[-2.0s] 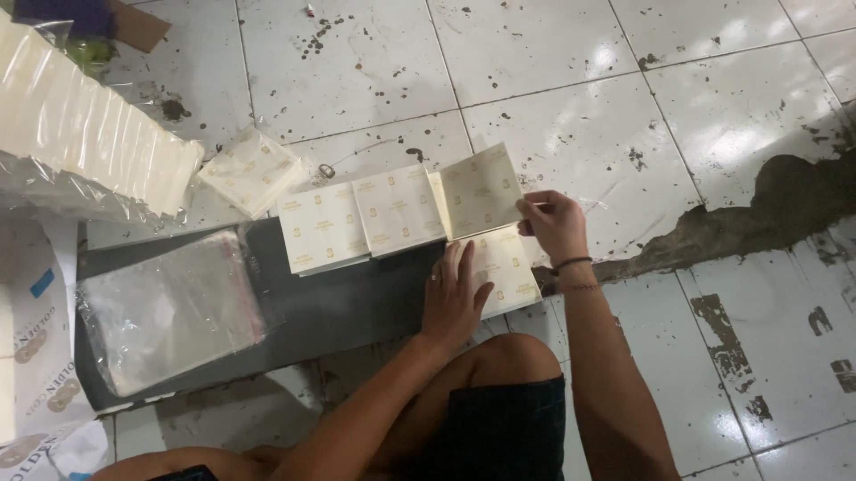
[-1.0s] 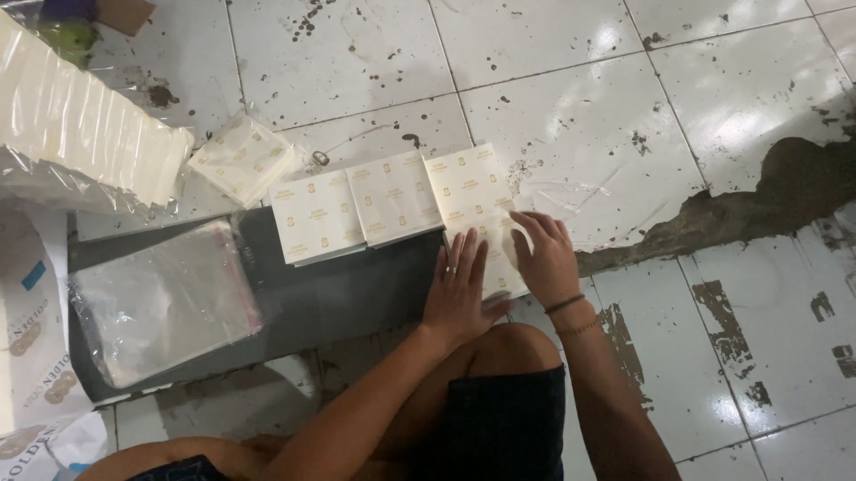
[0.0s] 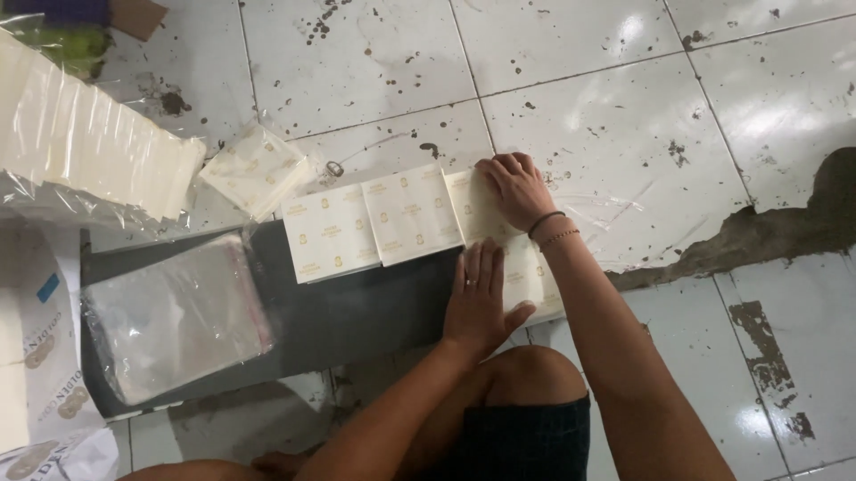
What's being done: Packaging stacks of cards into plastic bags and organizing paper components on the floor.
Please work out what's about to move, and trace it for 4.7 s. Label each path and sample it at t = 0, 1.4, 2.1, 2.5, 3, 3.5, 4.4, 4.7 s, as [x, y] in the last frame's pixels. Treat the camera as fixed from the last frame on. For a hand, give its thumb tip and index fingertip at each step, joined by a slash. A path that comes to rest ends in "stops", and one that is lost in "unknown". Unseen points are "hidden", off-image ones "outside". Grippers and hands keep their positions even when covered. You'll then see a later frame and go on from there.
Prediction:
stack of cream printed cards: [412, 214] [412, 214] [415, 214] [415, 213] [417, 211] [413, 212] [425, 313] [427, 301]
left hand: [536, 308]/[501, 252] [518, 306]/[497, 255] [391, 263]/[396, 240] [386, 262]/[397, 240] [397, 273]/[396, 239] [404, 280]/[383, 235] [423, 313]/[418, 320] [421, 300]/[414, 311]
right hand: [486, 177]/[482, 168] [507, 254]/[500, 235] [455, 203]/[460, 199] [458, 201]/[464, 194] [445, 201]/[458, 213] [434, 201]/[457, 199] [447, 313]/[471, 295] [446, 318]/[467, 290]

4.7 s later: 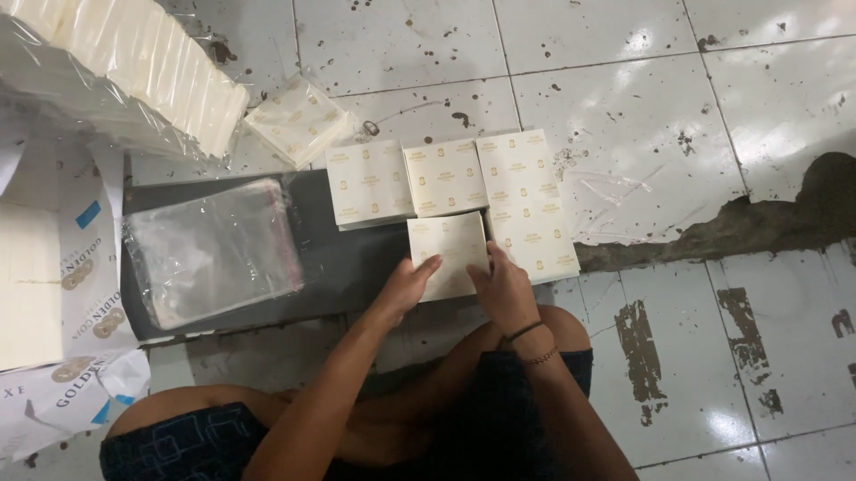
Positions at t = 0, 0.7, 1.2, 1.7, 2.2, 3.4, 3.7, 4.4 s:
gold-printed paper sheet: hidden hidden hidden hidden hidden [455, 245] [452, 244] [454, 172]
left hand: [446, 250]/[435, 265] [451, 257]/[412, 248] [455, 293]/[458, 251] [457, 292]/[463, 261] [451, 290]/[462, 259] [440, 281]/[458, 258] [444, 282]/[458, 259] [468, 302]/[446, 249]
right hand: [469, 268]/[487, 247] [564, 243]/[566, 238] [538, 221]/[546, 199] [435, 149]/[439, 147] [439, 153]/[439, 143] [456, 225]/[451, 215] [457, 228]/[454, 215] [458, 140]/[455, 130]

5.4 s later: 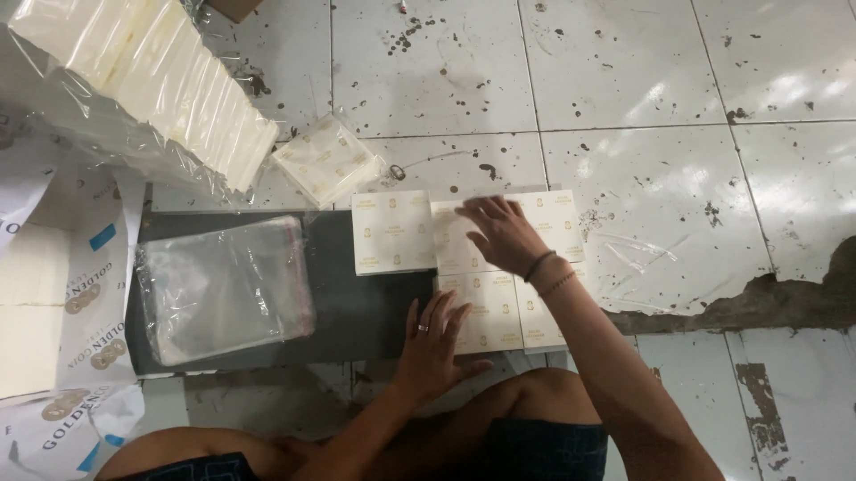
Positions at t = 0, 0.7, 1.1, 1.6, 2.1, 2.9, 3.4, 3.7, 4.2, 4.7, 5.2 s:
gold-printed paper sheet: hidden hidden [482, 306] [480, 309] [480, 235] [470, 234] stops
left hand: [492, 361]/[468, 305] [486, 334]/[459, 281] [485, 335]/[459, 282] [481, 338]/[448, 285] [493, 333]/[464, 283] [503, 326]/[471, 268] stops
right hand: [468, 236]/[457, 213] [478, 291]/[471, 274] [477, 286]/[477, 275] [475, 283]/[474, 276] [486, 200]/[480, 200] [463, 200]/[459, 197] [454, 212]/[445, 194] [464, 252]/[463, 234] [483, 271]/[480, 269] [486, 272]/[482, 268] [485, 276]/[489, 268]

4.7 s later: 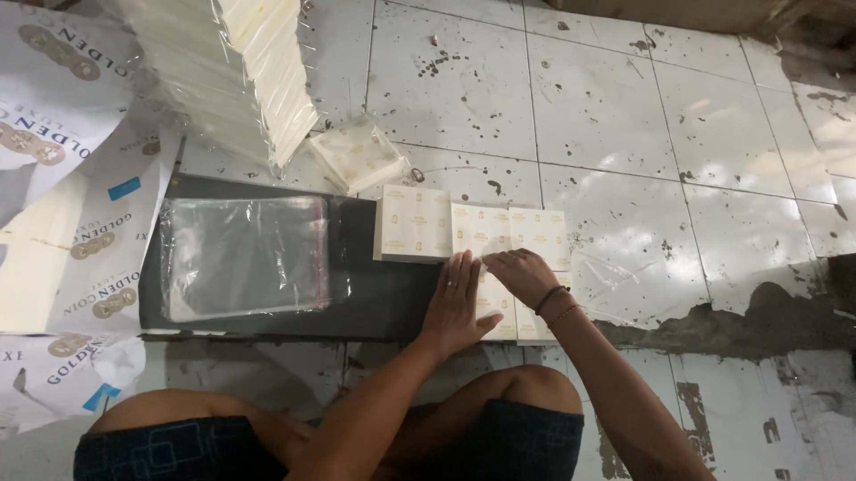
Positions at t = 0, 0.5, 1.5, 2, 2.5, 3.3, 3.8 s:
left hand: [501, 318]/[477, 263] [502, 321]/[482, 262] [470, 342]/[466, 306] [492, 345]/[473, 289] [494, 344]/[475, 272] [403, 261]/[398, 248] [395, 240]/[381, 231]
right hand: [490, 269]/[487, 266] [489, 273]/[493, 266] [490, 344]/[491, 326] [488, 324]/[491, 297] [486, 291]/[486, 266] [463, 237]/[464, 233] [450, 230]/[451, 247]

